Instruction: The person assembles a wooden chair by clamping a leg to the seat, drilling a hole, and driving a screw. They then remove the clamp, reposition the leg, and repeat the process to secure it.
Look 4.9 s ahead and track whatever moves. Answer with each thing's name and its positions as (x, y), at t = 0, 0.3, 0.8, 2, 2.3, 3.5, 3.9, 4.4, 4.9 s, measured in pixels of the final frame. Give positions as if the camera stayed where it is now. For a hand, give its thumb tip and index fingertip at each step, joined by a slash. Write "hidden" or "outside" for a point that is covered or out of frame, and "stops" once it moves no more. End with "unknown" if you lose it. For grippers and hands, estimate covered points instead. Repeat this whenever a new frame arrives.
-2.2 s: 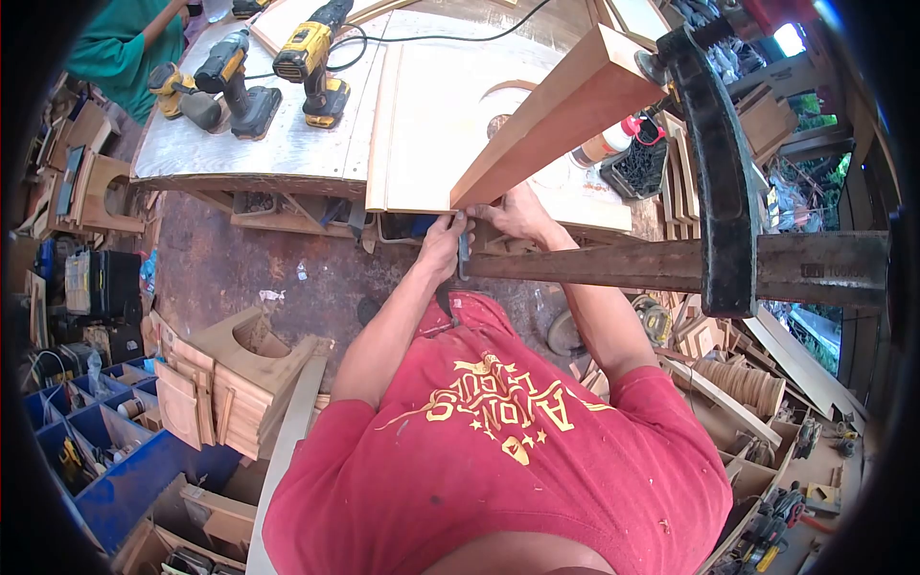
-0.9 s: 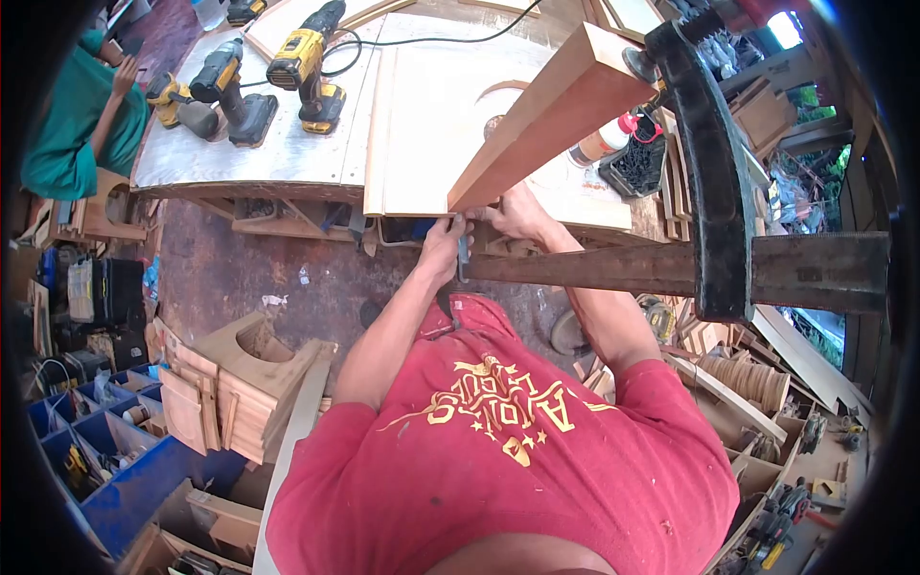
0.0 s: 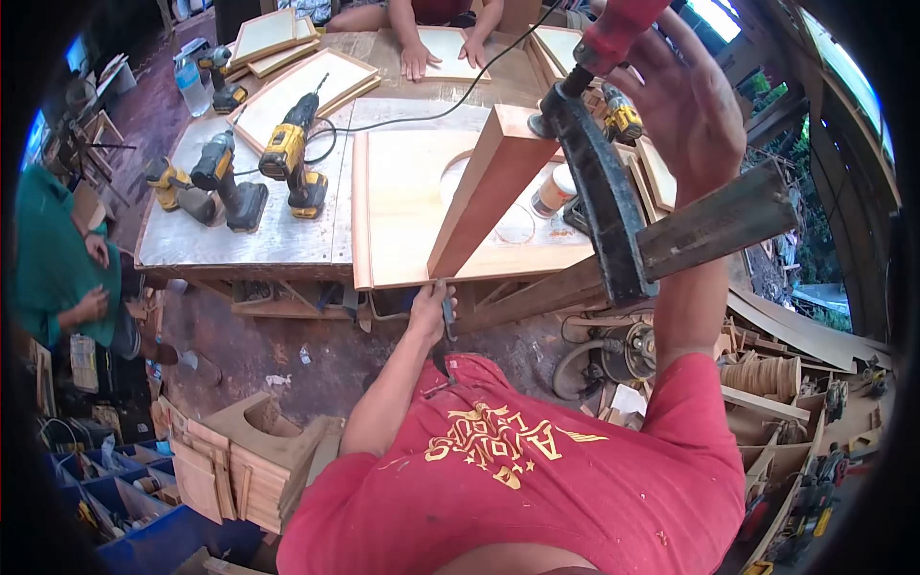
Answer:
metal bar clamp with red handle: (604, 270) (599, 269) (609, 276) (631, 289) (631, 283) (633, 274) (626, 278) (624, 276) (609, 274)
right hand: (711, 51)/outside (689, 2)/outside (670, 5)/outside outside outside outside outside outside outside

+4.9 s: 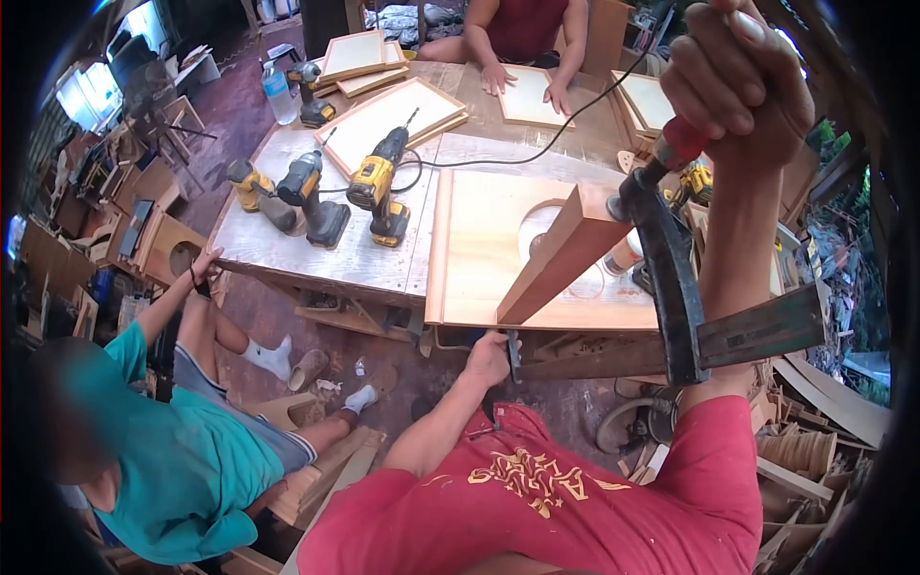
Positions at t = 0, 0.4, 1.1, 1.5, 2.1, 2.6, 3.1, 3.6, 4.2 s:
left hand: (503, 335)/(510, 327) (508, 333)/(509, 323) (506, 329)/(508, 324) (507, 331)/(510, 326) (526, 345)/(513, 330) (575, 394)/(576, 346) (610, 365)/(622, 329) (610, 366)/(621, 334) (609, 374)/(623, 333)
right hand: (761, 44)/(789, 49) outside (708, 2)/outside (751, 59)/(694, 5) (693, 0)/outside (687, 59)/(643, 23) (715, 61)/(660, 20) (725, 31)/outside (717, 25)/outside

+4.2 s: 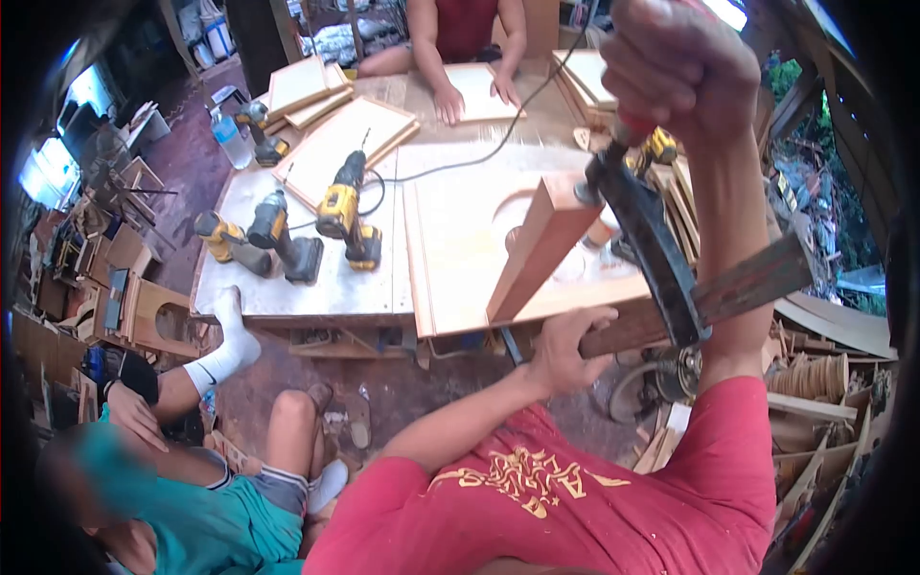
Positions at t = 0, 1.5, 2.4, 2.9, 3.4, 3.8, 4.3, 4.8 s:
metal bar clamp with red handle: (661, 319) (389, 293) (504, 182) (518, 90) (507, 52) (496, 40) (487, 55) (491, 73)
wooden chair leg: (539, 247) (459, 251) (474, 149) (488, 69) (470, 64) (488, 46) (485, 55) (494, 48)
wooden seat with U-shaped cutout: (474, 244) (484, 229) (538, 280) (494, 203) (482, 179) (487, 166) (486, 176) (490, 177)
left hand: (607, 351)/(611, 310) (446, 342)/(437, 311) (444, 339)/(473, 292) (439, 223)/(443, 163) (459, 110)/(433, 87) (504, 91)/(487, 98) (510, 106)/(490, 117) (525, 109)/(506, 115)
right hand: (652, 3)/outside (551, 313)/(540, 283) (607, 298)/(586, 274) (588, 188)/(581, 159) (561, 156)/(556, 114) (569, 147)/(561, 119) (653, 214)/(656, 207) (635, 218)/(638, 209)

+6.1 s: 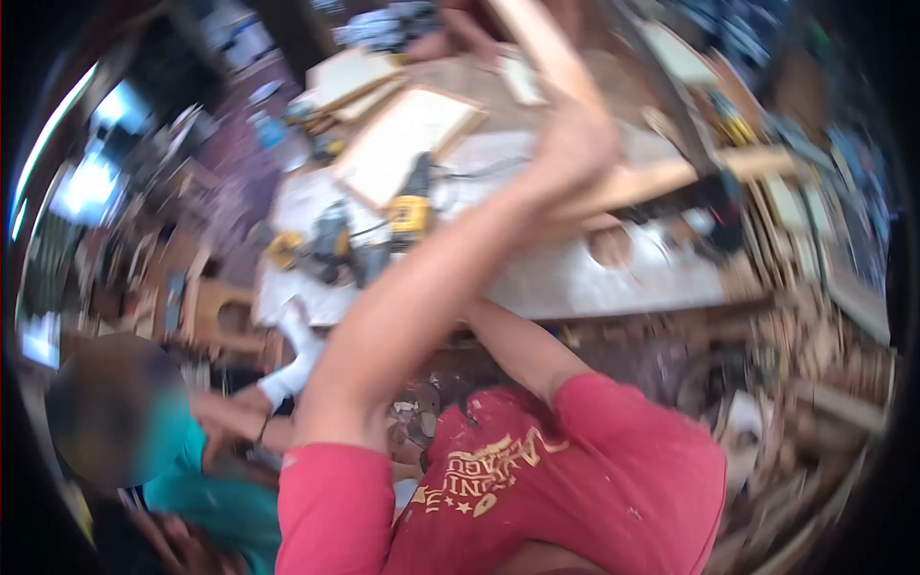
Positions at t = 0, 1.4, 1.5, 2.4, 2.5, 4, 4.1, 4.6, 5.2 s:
metal bar clamp with red handle: (683, 122) (579, 52) (573, 56) (590, 37) (589, 31) (612, 53) (614, 51) (597, 41) (597, 47)
wooden chair leg: (553, 57) (598, 47) (592, 48) (545, 34) (537, 38) (569, 46) (572, 44) (564, 42) (559, 42)
wooden seat with U-shaped cutout: (604, 198) (684, 190) (684, 191) (584, 196) (575, 187) (573, 201) (568, 202) (550, 194) (550, 193)
yellow and silver cordless drill: (733, 126) (721, 130) (718, 128) hidden (874, 387) (623, 323) (631, 326) (625, 315) (621, 308)
left hand: (621, 134)/(571, 121) (642, 125)/(593, 115) (640, 130)/(579, 104) (598, 80)/(576, 91) (598, 85)/(569, 94) (625, 94)/(614, 102) (630, 96)/(619, 101) (613, 100)/(584, 103) (606, 102)/(577, 109)
right hand: (409, 265)/(418, 239) (707, 142)/(711, 139) (704, 142)/(708, 138) (876, 287)/(886, 260) (834, 345)/(847, 316) (599, 342)/(604, 316) (600, 345)/(615, 320) (584, 343)/(606, 319) (583, 340)/(596, 308)

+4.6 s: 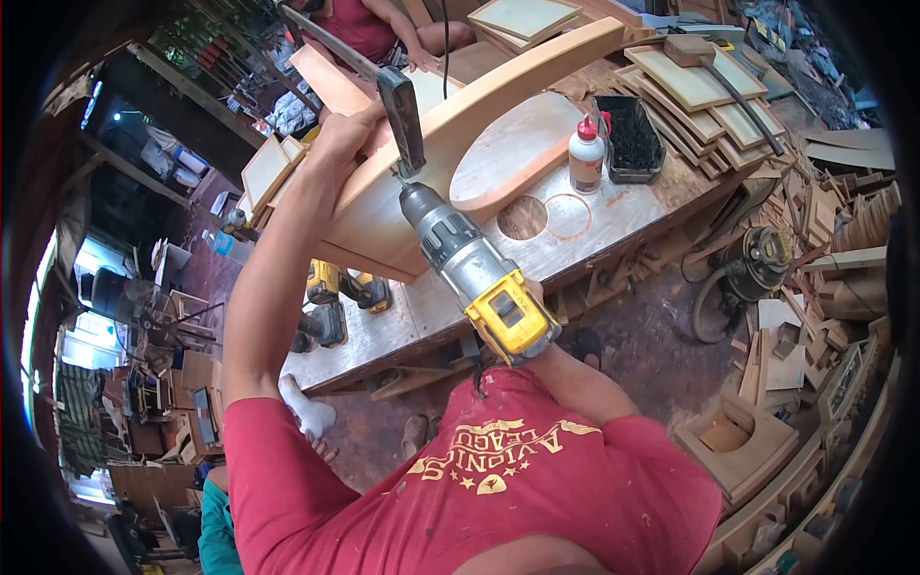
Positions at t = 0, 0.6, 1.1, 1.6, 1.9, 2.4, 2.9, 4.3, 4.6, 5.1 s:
metal bar clamp with red handle: (359, 63) (364, 66) (372, 68) (373, 70) (366, 68) (341, 72) (304, 87) (307, 100) (334, 83) (346, 78)
wooden chair leg: (333, 83) (332, 85) (334, 87) (333, 86) (333, 84) (329, 77) (345, 82) (344, 82) (351, 69) (328, 81)
wooden seat with U-shaped cutout: (388, 204) (388, 203) (389, 203) (390, 199) (393, 191) (422, 178) (418, 178) (424, 178) (429, 157) (417, 176)
yellow and silver cordless drill: (479, 276) (476, 269) (473, 269) (471, 263) (470, 260) (579, 335) (718, 182) (682, 99) stops
left hand: (393, 101)/(385, 114) (390, 105)/(383, 123) (391, 107)/(387, 122) (391, 107)/(382, 119) (387, 106)/(380, 117) (382, 97)/(375, 108) (363, 111)/(358, 126) (367, 111)/(363, 119) (380, 97)/(373, 109) (375, 102)/(372, 124)
right hand: (459, 318)/(474, 288) (461, 315)/(471, 281) (460, 307)/(469, 267) (467, 292)/(469, 262) (463, 298)/(466, 259) (560, 350)/(559, 327) (692, 207)/(701, 196) (629, 152)/(636, 157) (630, 135)/(634, 139) (568, 165)/(561, 168)

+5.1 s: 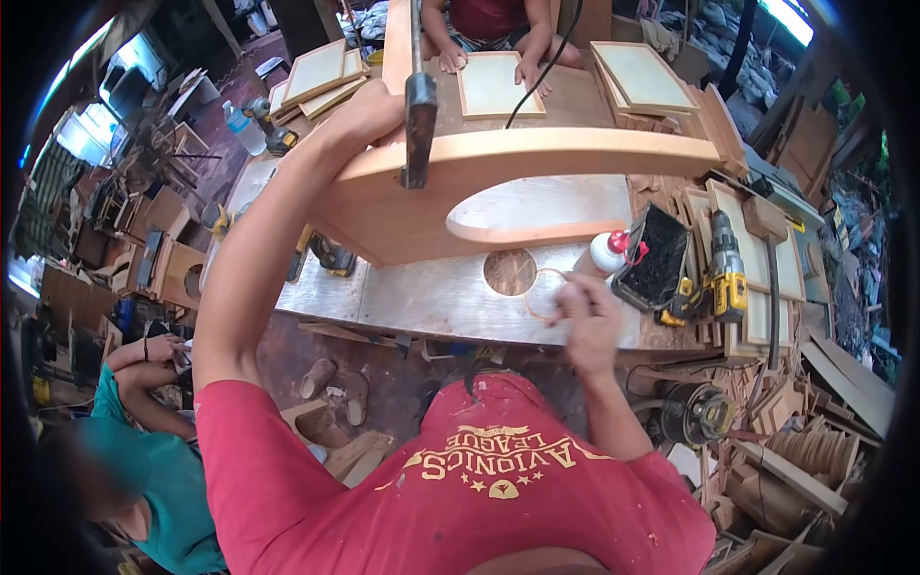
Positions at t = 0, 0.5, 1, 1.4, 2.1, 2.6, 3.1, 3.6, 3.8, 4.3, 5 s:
metal bar clamp with red handle: (417, 57) (463, 56) (473, 61) (469, 70) (463, 73) (479, 77) (489, 77) (511, 105) (466, 168) (487, 72) (490, 79)
wooden chair leg: (397, 50) (387, 58) (385, 55) (388, 52) (382, 54) (391, 56) (400, 58) (413, 96) (403, 84) (379, 57) (393, 49)
wooden seat with U-shaped cutout: (427, 201) (390, 209) (389, 211) (389, 217) (384, 220) (385, 218) (396, 217) (409, 220) (402, 223) (403, 218) (418, 214)
black screw: hidden hidden (395, 200) (399, 205) (401, 200) (402, 209) (390, 205) (432, 207) (420, 200) (436, 227) hidden
black and yellow impact driver: (224, 222) (224, 222) (224, 222) (224, 222) (224, 222) (224, 222) (224, 222) (224, 222) (224, 222) (239, 232) (251, 366)
left hand: (430, 102)/(416, 121) (438, 100)/(421, 109) (435, 108)/(418, 116) (436, 112)/(425, 105) (436, 115)/(426, 114) (437, 113)/(425, 109) (443, 116)/(420, 110) (441, 112)/(426, 120) (434, 114)/(435, 121) (430, 131)/(373, 98) (452, 111)/(445, 102)
right hand: (572, 287)/(566, 282) (394, 204)/(399, 206) (393, 211)/(402, 197) (393, 216)/(402, 207) (401, 207)/(403, 224) (400, 217)/(395, 218) (387, 215)/(396, 224) (333, 293)/(344, 282) (284, 316)/(293, 290) (240, 254)/(265, 219) (290, 389)/(280, 343)

